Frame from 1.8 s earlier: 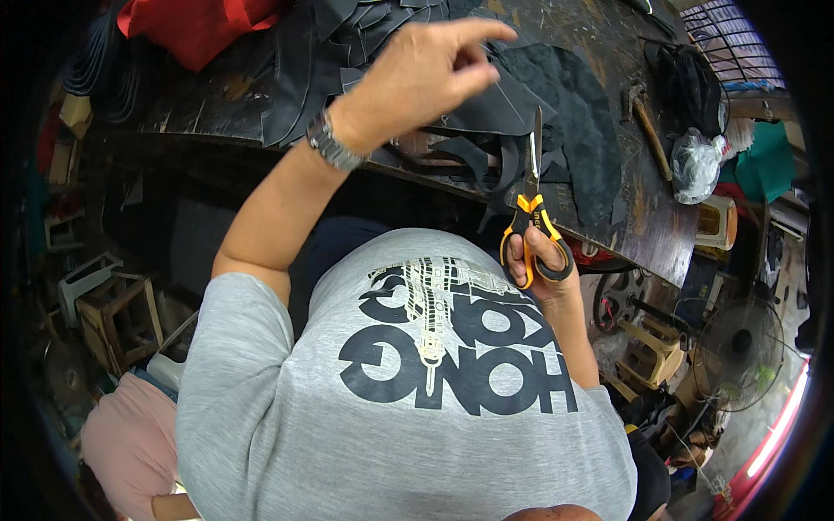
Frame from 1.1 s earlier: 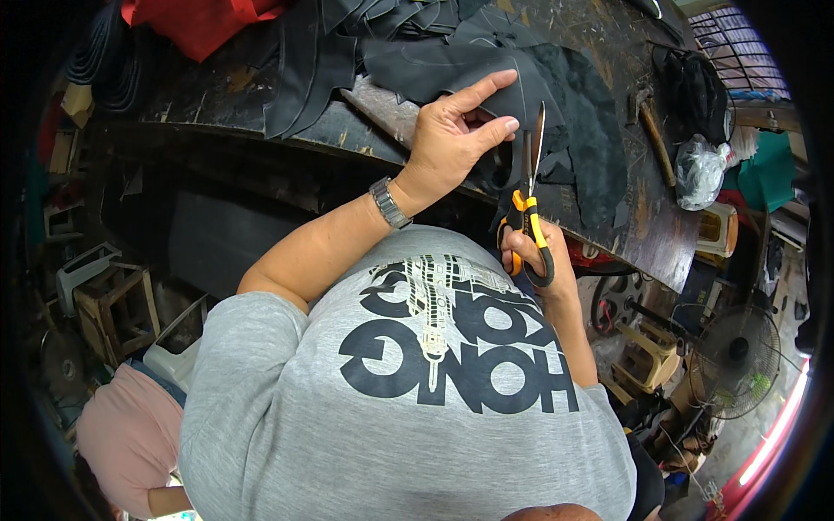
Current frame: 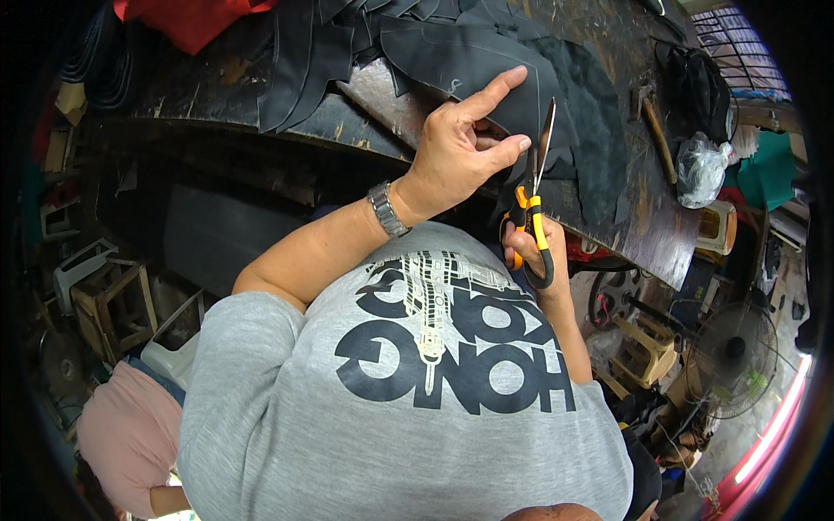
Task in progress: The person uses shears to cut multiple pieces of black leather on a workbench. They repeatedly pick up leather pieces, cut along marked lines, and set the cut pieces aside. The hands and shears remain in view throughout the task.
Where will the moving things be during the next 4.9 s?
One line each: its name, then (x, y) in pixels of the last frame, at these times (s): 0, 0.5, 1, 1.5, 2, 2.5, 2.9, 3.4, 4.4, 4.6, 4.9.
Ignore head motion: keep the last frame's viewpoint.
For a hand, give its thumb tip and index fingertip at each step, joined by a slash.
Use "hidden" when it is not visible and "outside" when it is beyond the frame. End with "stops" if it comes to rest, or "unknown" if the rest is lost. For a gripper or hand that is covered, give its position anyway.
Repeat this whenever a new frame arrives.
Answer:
yellow and black shears: (533, 190) (531, 194) (535, 176) (535, 181) (539, 172) (541, 172) (544, 176) (524, 187) (521, 194) (520, 195) (525, 181)
small black leather pattern piece: (469, 65) (470, 65) (469, 63) (467, 64) (474, 74) (480, 82) (496, 71) (489, 100) (491, 101) (489, 101) (499, 113)
left hand: (526, 148)/(524, 76) (525, 145)/(522, 77) (524, 141)/(517, 69) (521, 142)/(514, 68) (525, 152)/(521, 79) (524, 158)/(522, 85) (518, 120)/(523, 97) (514, 127)/(517, 67) (509, 131)/(512, 71) (514, 131)/(514, 62) (519, 154)/(519, 76)
right hand: (501, 234)/(510, 237) (495, 234)/(507, 243) (506, 218)/(509, 222) (500, 222)/(508, 231) (508, 211)/(510, 218) (507, 210)/(513, 220) (522, 223)/(516, 227) (502, 237)/(507, 238) (490, 235)/(500, 247) (487, 236)/(500, 248) (504, 220)/(502, 232)

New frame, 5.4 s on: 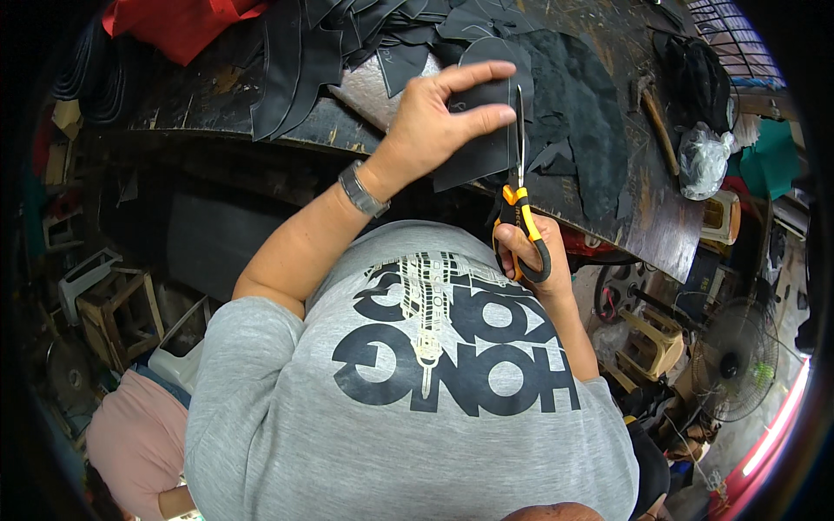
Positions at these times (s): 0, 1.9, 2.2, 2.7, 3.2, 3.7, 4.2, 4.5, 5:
yellow and black shears: (519, 184) (531, 176) (531, 174) (536, 175) (532, 207) (537, 188) (533, 182) stops
small black leather pattern piece: (482, 141) (503, 153) (506, 153) (529, 138) (537, 151) (483, 154) (492, 159) (499, 168) (512, 176)
left hand: (504, 125)/(507, 71) (506, 125)/(520, 83) (506, 128)/(517, 84) (505, 123)/(514, 105) (516, 141)/(523, 115) (493, 118)/(509, 101) (502, 131)/(514, 105) (510, 143)/(521, 129) (516, 149)/(527, 132)
right hand: (490, 226)/(498, 238) (510, 212)/(501, 223) (518, 211)/(500, 220) (519, 208)/(502, 224) (501, 201)/(497, 225) (519, 236)/(512, 233) (511, 230)/(505, 228) (509, 220)/(497, 227) (514, 219)/(493, 220)

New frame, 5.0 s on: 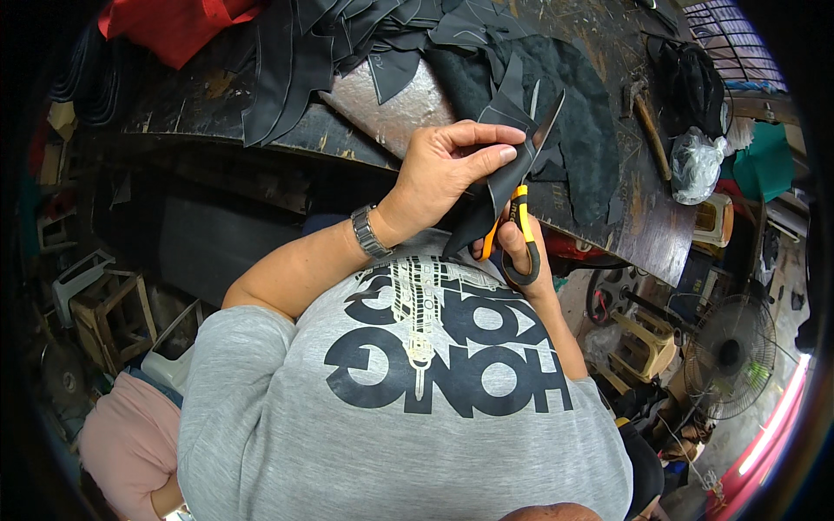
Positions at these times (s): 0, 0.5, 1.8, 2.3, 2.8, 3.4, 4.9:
yellow and black shears: (523, 186) (517, 186) (517, 191) (516, 195) (518, 187) (609, 174) (650, 191)
small black leather pattern piece: (502, 182) (490, 185) (475, 169) (477, 162) (480, 169) (402, 37) outside
black leather offcut strips: hidden hidden hidden hidden hidden (508, 132) (540, 158)
left hand: (506, 156)/(517, 139) (504, 150)/(513, 130) (484, 140)/(501, 120) (484, 133)/(498, 111) (486, 143)/(502, 121) outside (492, 223)/(497, 201)
right hand: (503, 226)/(483, 226) (497, 227)/(482, 230) (500, 242)/(496, 240) (481, 240)/(492, 247) (485, 230)/(493, 238) (572, 195)/(565, 203) (618, 184)/(616, 186)

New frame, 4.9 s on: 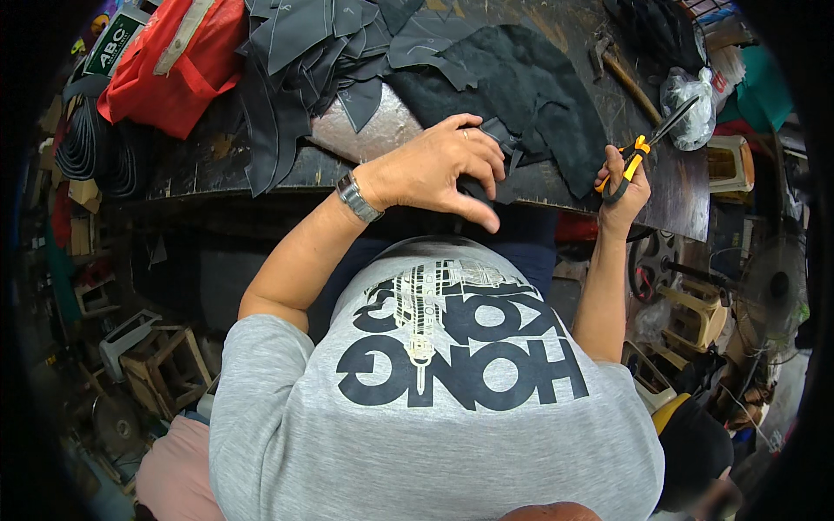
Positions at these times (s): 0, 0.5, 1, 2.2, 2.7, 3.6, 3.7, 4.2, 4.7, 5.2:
yellow and black shears: (644, 145) (645, 147) (644, 145) (582, 99) (706, 138) (652, 96) (628, 63) (474, 37) (514, 34) (753, 111)
large marked black leather sheet: (528, 85) (537, 83) (541, 86) (422, 67) (474, 78) (519, 132) (519, 132) (500, 145) (506, 143) (542, 111)
black leather offcut strips: (500, 141) (506, 170) (506, 170) (506, 170) (506, 170) hidden hidden hidden hidden hidden
left hand: (485, 216)/(486, 193) (498, 111)/(497, 63) (515, 127)/(520, 82) (397, 96)/(397, 86) (449, 111)/(448, 110) (477, 157)/(482, 136) (490, 236)/(487, 225) (493, 234)/(479, 228) (482, 222)/(480, 212) (510, 99)/(503, 90)
right hand: (609, 147)/(610, 151) (608, 148)/(609, 154) (606, 147)/(609, 153) (572, 124)/(593, 124) (668, 135)/(674, 135) (613, 108)/(615, 115) (594, 82)/(600, 90) (491, 71)/(515, 50) (532, 71)/(543, 64) (713, 130)/(723, 139)

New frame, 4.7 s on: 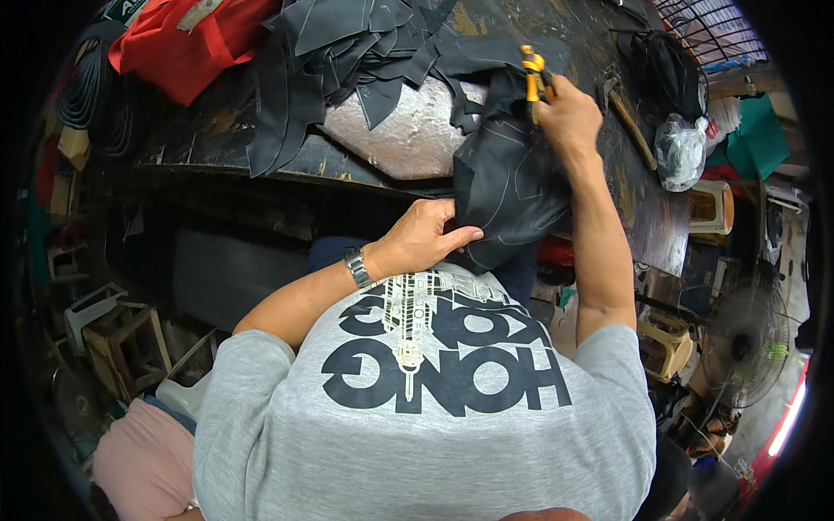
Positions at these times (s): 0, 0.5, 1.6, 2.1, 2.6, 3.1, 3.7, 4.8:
yellow and black shears: (532, 61) (743, 161) (594, 123) (602, 132) (537, 221) (542, 276) (553, 277) (563, 243)
large marked black leather sheet: (511, 163) (554, 139) (506, 121) (506, 121) (513, 118) (518, 138) (528, 149) (537, 128)
left hand: (477, 236)/(475, 226) (534, 123)/(524, 113) (438, 176)/(445, 172) (471, 210)/(472, 170) (476, 183)/(485, 160) (507, 228)/(516, 201) (523, 240)/(539, 200) (549, 187)/(565, 153)
right hand: (542, 99)/(553, 94) (702, 175)/(711, 184) (560, 141)/(568, 156) (565, 147)/(569, 156) (520, 259)/(522, 263) (535, 310)/(526, 316) (539, 312)/(535, 316) (545, 276)/(537, 286)

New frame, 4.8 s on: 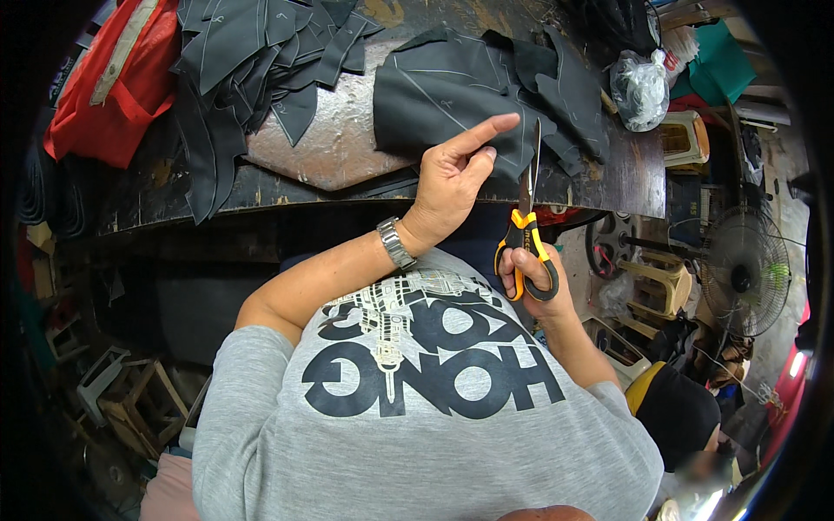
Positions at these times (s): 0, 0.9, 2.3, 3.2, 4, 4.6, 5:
yellow and black shears: (526, 212) (513, 226) (518, 258) (512, 233) (507, 230) stops
large marked black leather sheet: (469, 98) (478, 98) (475, 125) (468, 125) stops
left hand: (497, 157)/(507, 117) (508, 180)/(511, 119) (518, 211)/(510, 142) (506, 208)/(494, 139) (497, 213)/(484, 145) stops
right hand: (512, 252)/(508, 262) (493, 262)/(484, 266) (488, 295)/(493, 299) (495, 269)/(489, 279) (490, 263)/(488, 284) (478, 257)/(482, 279) (482, 256)/(484, 280)

